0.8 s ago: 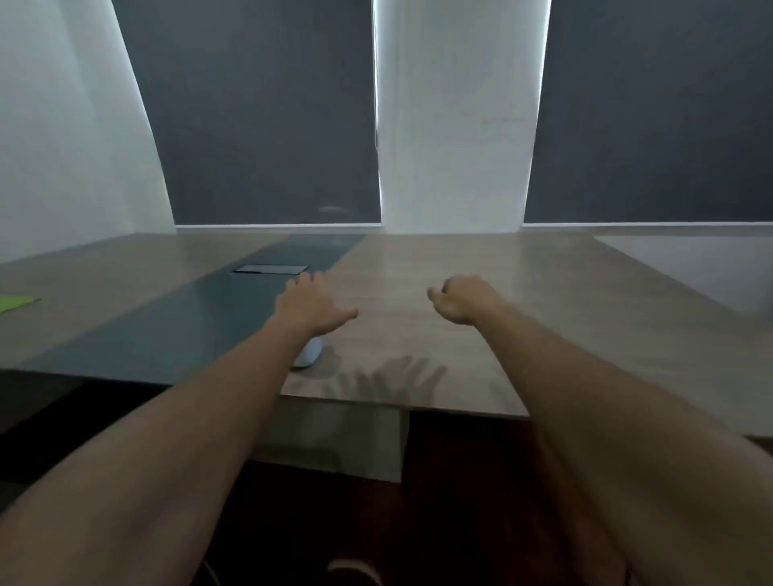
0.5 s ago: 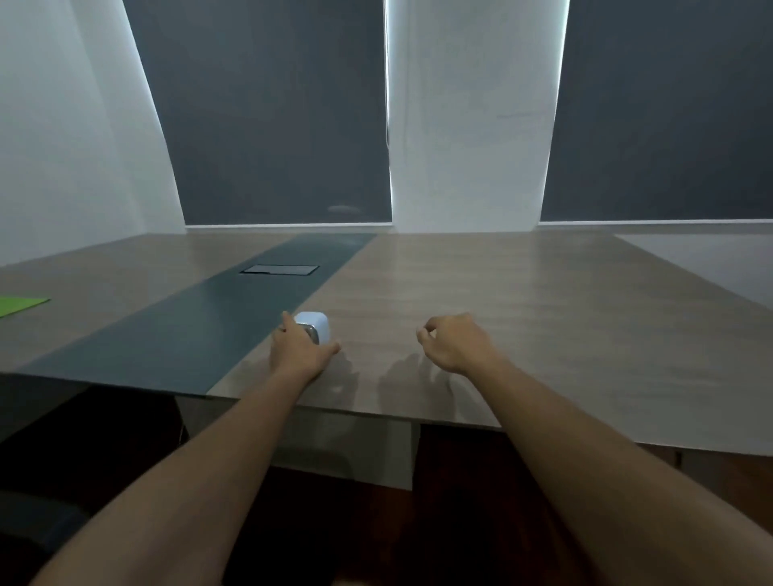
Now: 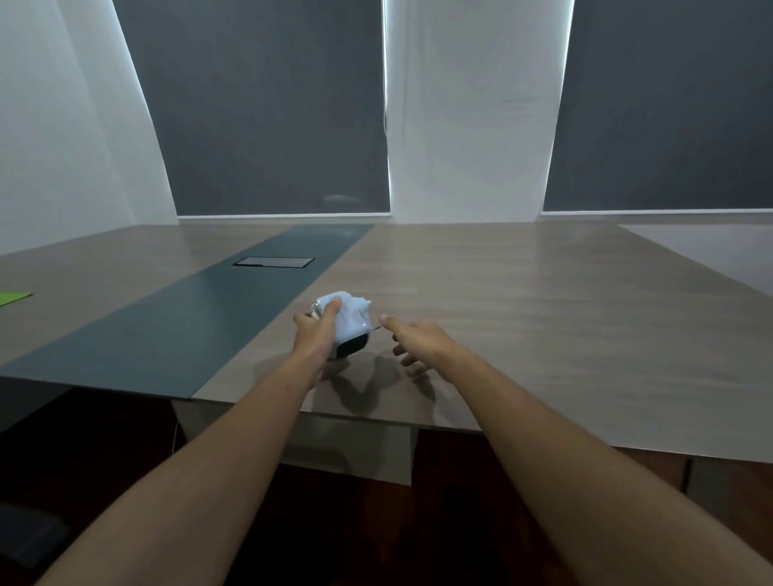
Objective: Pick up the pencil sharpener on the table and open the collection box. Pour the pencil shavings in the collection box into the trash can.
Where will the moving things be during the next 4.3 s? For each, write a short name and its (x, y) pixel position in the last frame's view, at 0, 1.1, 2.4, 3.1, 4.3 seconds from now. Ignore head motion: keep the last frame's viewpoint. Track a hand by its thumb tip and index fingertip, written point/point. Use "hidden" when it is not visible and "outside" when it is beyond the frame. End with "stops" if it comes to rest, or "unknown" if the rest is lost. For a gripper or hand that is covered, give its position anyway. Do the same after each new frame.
light blue pencil sharpener: (344, 324) (440, 316) (461, 332) stops
translucent blue collection box: hidden (498, 332) outside outside outside
left hand: (340, 300)/(322, 316) (442, 297)/(416, 299) outside outside outside
right hand: (384, 314)/(393, 344) (502, 317)/(510, 323) outside outside outside

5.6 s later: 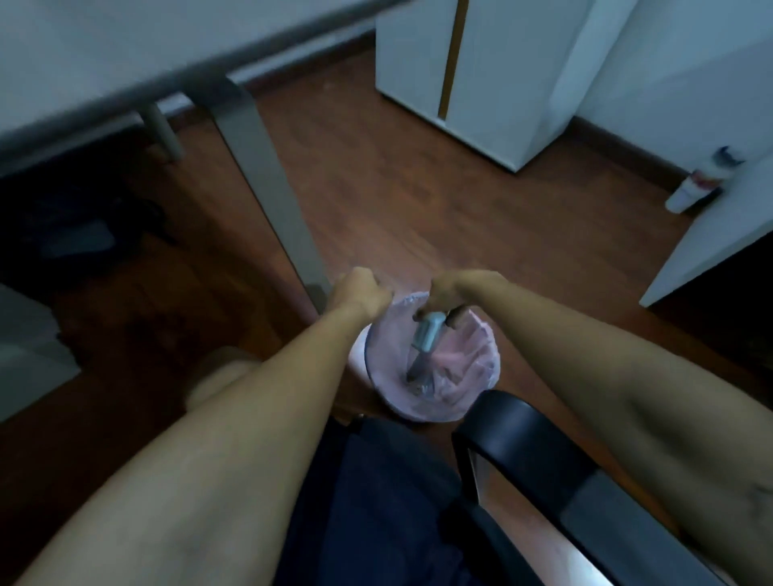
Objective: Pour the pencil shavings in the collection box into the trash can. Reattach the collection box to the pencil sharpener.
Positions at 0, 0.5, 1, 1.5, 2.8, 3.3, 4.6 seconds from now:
translucent blue collection box: (428, 332) (354, 152) outside outside outside hidden hidden
left hand: (387, 287)/(376, 289) (253, 26)/outside unknown
right hand: (414, 319)/(438, 321) (329, 126)/(372, 125) outside outside outside outside unknown

